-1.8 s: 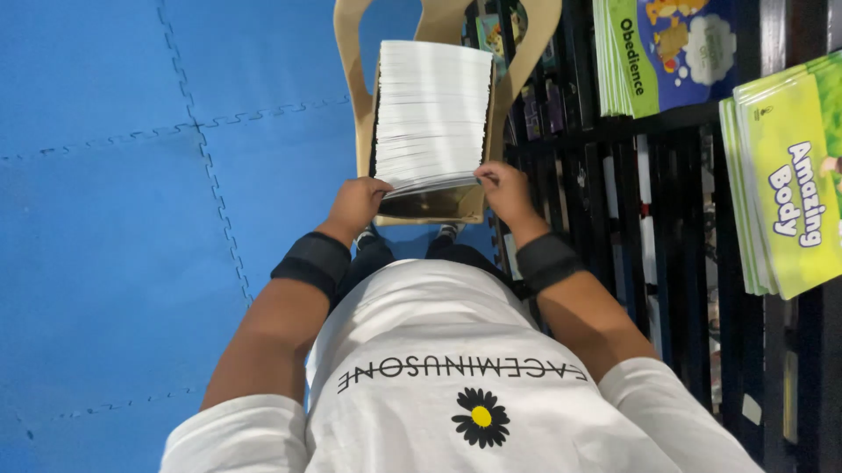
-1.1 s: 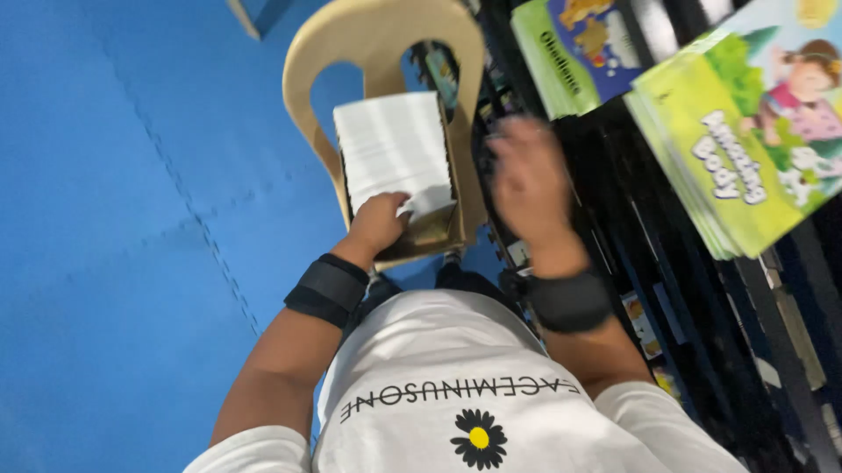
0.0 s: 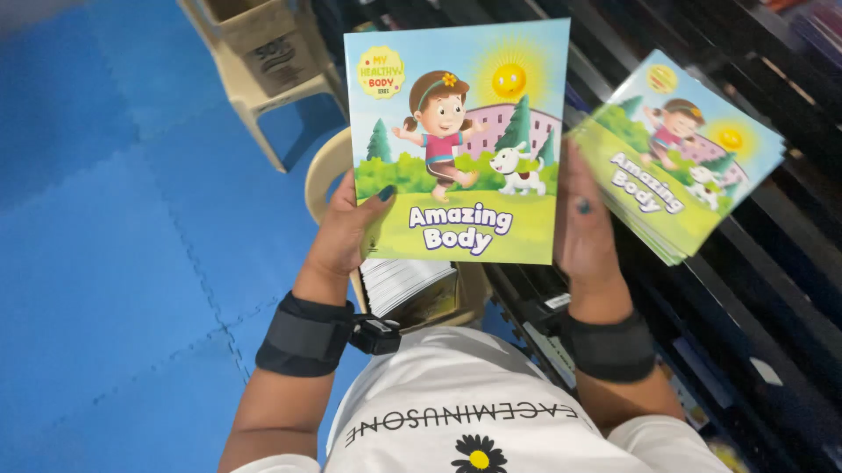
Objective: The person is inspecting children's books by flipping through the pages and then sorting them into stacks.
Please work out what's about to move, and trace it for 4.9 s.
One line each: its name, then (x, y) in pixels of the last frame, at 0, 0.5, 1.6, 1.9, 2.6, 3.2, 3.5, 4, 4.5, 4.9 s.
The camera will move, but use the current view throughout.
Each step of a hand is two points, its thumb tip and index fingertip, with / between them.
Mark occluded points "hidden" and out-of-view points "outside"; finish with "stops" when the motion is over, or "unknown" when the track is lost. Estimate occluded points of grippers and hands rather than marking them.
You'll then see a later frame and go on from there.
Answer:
Amazing Body picture book: (457, 145) (412, 156) (418, 163) (421, 160) (421, 167) (431, 205) (430, 205) (422, 193) (421, 175) (429, 179)
left hand: (395, 195)/(392, 162) (427, 208)/(359, 142) (433, 231)/(378, 136) (417, 228)/(378, 139) (258, 237)/(248, 207) (277, 262)/(264, 229) (277, 263)/(266, 228) (296, 253)/(298, 222) (399, 226)/(379, 171) (395, 232)/(387, 174)
right hand: (568, 194)/(563, 142) (447, 233)/(415, 187) (435, 247)/(411, 174) (445, 241)/(418, 178) (566, 156)/(510, 114) (558, 194)/(507, 159) (558, 195)/(510, 161) (550, 190)/(506, 166) (399, 264)/(400, 178) (414, 259)/(410, 177)

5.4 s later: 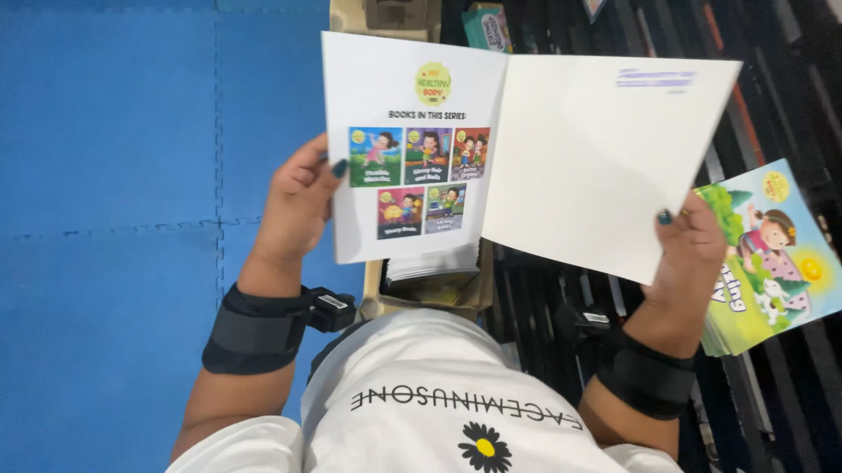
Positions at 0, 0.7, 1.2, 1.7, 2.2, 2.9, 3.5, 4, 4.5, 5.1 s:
Amazing Body picture book: (497, 151) (497, 189) (496, 188) (500, 183) (497, 183) (458, 200) (464, 207) (428, 221) (411, 222) hidden
left hand: (344, 166)/(351, 134) (348, 185)/(353, 158) (348, 186)/(353, 158) (352, 184)/(356, 156) (353, 187)/(357, 158) (410, 224)/(429, 187) (412, 207)/(403, 143) (388, 210)/(399, 201) (375, 220)/(376, 220) (413, 227)/(416, 222)
right hand: (658, 217)/(671, 184) (636, 233)/(641, 211) (638, 234)/(643, 208) (644, 233)/(653, 205) (645, 236)/(654, 207) (553, 195)/(510, 168) (524, 232)/(508, 203) (466, 219)/(451, 209) (450, 227)/(445, 223) (501, 193)/(493, 174)

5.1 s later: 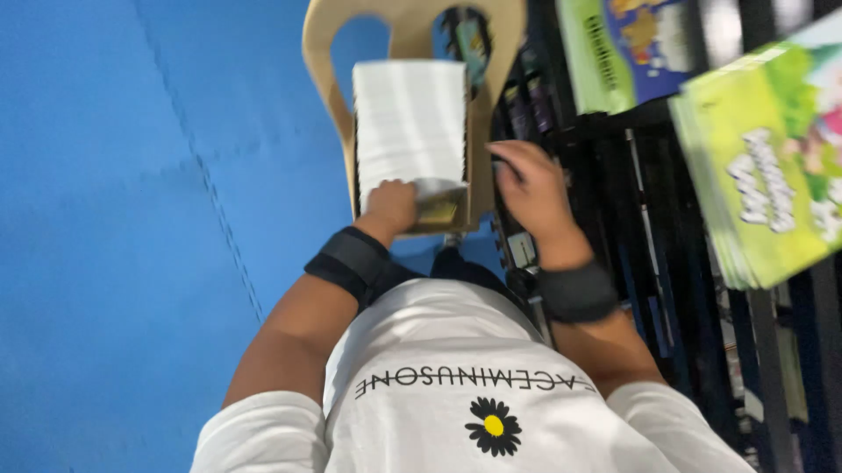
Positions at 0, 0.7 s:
Amazing Body picture book: (787, 160) (674, 158)
left hand: (410, 205)/(412, 196) (640, 181)/(653, 164)
right hand: (508, 170)/(495, 149) (716, 305)/(718, 286)

